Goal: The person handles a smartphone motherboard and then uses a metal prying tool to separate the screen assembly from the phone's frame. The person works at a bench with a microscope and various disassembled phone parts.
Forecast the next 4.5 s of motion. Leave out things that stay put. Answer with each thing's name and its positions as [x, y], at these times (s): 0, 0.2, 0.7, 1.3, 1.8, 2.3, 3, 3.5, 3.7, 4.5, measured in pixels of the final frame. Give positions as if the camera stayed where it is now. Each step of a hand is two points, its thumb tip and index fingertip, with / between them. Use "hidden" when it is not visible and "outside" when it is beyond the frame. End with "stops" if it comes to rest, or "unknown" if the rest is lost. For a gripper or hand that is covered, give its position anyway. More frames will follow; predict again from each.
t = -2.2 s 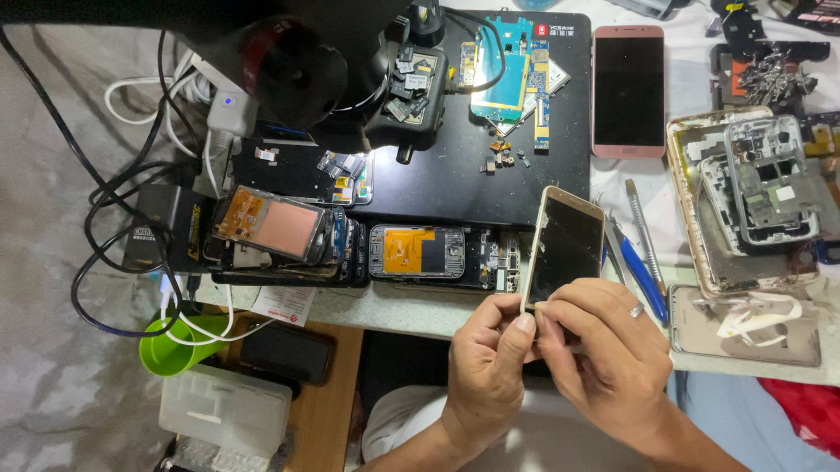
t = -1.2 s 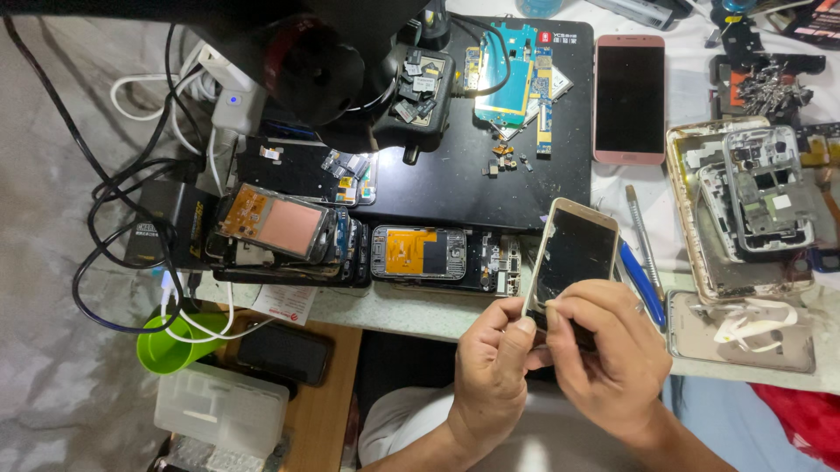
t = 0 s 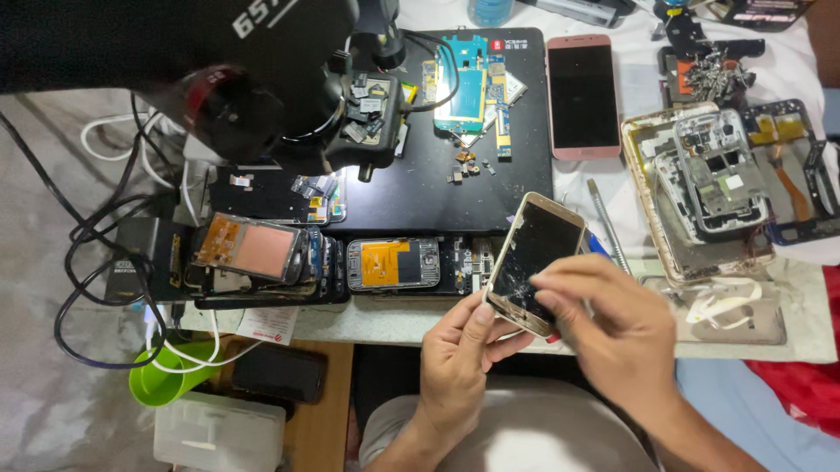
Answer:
gold smartphone with cracked screen: [535, 265] [535, 262] [541, 271] [540, 279] [538, 264] [536, 255] [539, 259] [547, 271] [549, 277] [552, 270]
left hand: [483, 308]/[510, 289] [471, 297]/[505, 284] [458, 288]/[496, 280] [467, 276]/[500, 277] [458, 270]/[500, 269] [455, 267]/[499, 254] [461, 287]/[497, 265] [482, 307]/[469, 228] [495, 324]/[497, 244] [495, 317]/[491, 244]
right hand: [545, 298]/[543, 281] [569, 272]/[583, 272] [590, 258]/[578, 238] [599, 237]/[569, 241] [600, 233]/[570, 238] [605, 233]/[568, 230] [603, 230]/[571, 232] [610, 232]/[582, 232] [602, 223]/[573, 222] [593, 212]/[573, 219]

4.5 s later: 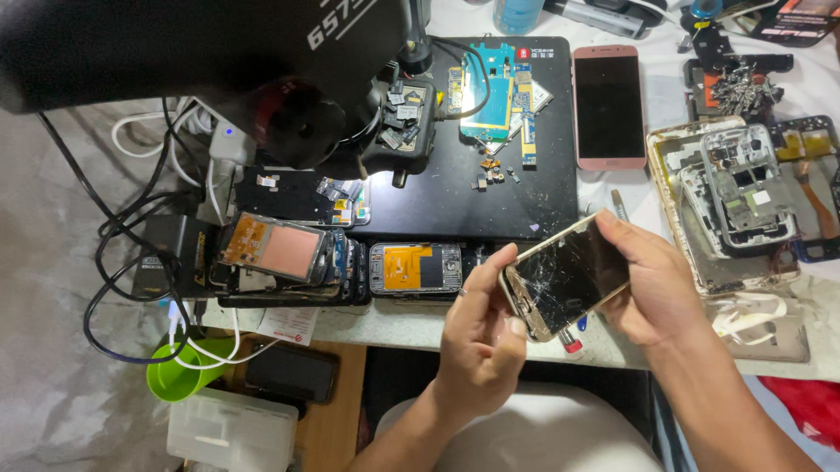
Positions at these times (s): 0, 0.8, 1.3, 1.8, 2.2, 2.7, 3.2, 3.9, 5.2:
gold smartphone with cracked screen: [568, 275] [574, 281] [573, 280] [572, 277] [546, 245] [595, 254] [577, 236] [587, 260] [590, 264]
left hand: [514, 322]/[510, 249] [515, 318]/[516, 268] [519, 318]/[511, 260] [518, 315]/[515, 261] [493, 289]/[485, 234] [541, 316]/[570, 286] [528, 304]/[532, 260] [530, 316]/[531, 282] [559, 309]/[568, 233]
right hand: [609, 218]/[588, 225] [618, 219]/[598, 230] [612, 217]/[595, 232] [606, 200]/[587, 223] [608, 209]/[587, 207] [637, 244]/[618, 205] [629, 235]/[643, 184] [642, 231]/[592, 227] [628, 211]/[585, 223]

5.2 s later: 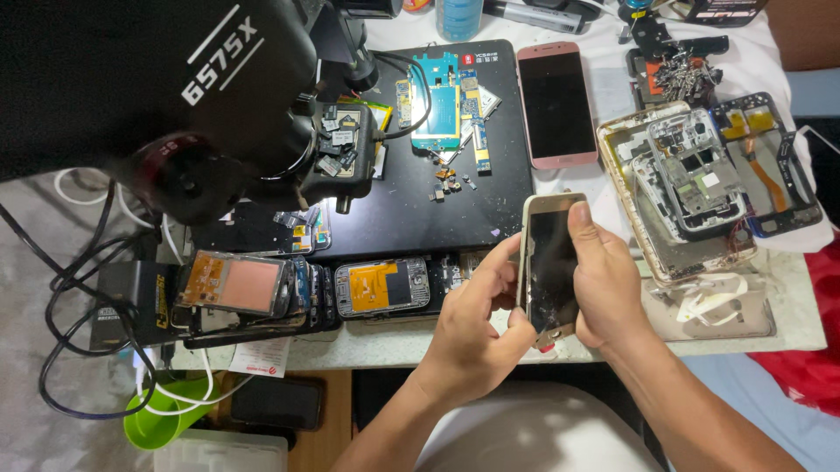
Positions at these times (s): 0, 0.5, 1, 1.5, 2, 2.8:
gold smartphone with cracked screen: [553, 266] [521, 248] [525, 255] [557, 272] [572, 268] [565, 281]
left hand: [523, 316]/[525, 238] [514, 294]/[498, 230] [532, 305]/[509, 233] [532, 294]/[517, 246] [542, 284]/[535, 260] [559, 288]/[546, 275]
right hand: [585, 208]/[547, 222] [543, 249]/[558, 211] [542, 320]/[546, 242] [602, 329]/[548, 276] [645, 309]/[574, 277] [626, 328]/[565, 280]

